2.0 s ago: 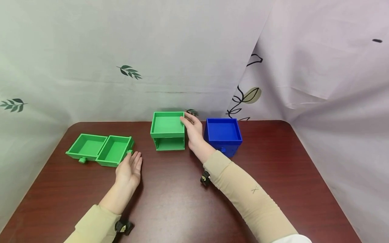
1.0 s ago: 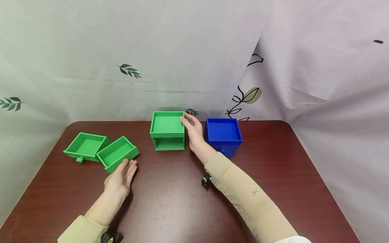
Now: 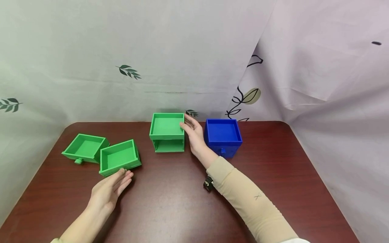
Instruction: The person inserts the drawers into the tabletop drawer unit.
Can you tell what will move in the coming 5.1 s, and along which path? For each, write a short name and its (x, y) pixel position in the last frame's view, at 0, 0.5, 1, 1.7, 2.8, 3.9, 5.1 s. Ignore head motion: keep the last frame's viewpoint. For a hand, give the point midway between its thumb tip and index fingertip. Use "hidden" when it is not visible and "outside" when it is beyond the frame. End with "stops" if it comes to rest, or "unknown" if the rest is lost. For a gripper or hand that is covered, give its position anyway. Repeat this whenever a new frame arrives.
green plastic drawer with knob: (120, 157) (138, 163) (154, 165) (165, 162) (167, 157) (168, 150) (168, 145)
left hand: (119, 172) (135, 184) (151, 187) (163, 182) (165, 174) (167, 162) (166, 150)

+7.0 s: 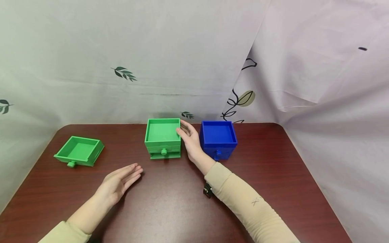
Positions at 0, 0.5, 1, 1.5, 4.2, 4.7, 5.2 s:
green plastic drawer with knob: (79, 151) (79, 151) (79, 151) (79, 151) hidden hidden (98, 154)
left hand: (130, 167) (112, 173) (86, 176) (65, 173) unknown

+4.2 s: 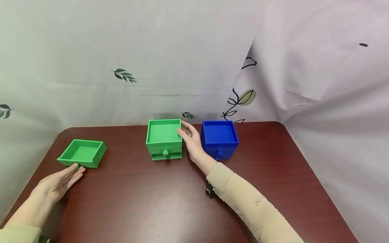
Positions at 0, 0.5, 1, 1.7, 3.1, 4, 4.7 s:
green plastic drawer with knob: hidden hidden (99, 156) (117, 164) (153, 171) (161, 171) (166, 169)

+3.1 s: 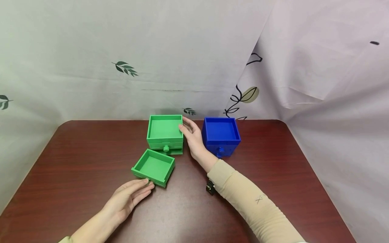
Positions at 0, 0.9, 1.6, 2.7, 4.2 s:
green plastic drawer with knob: (154, 167) (161, 167) (167, 165) (166, 163) (166, 158)
left hand: (141, 183) (154, 184) (162, 181) (166, 179) (164, 172)

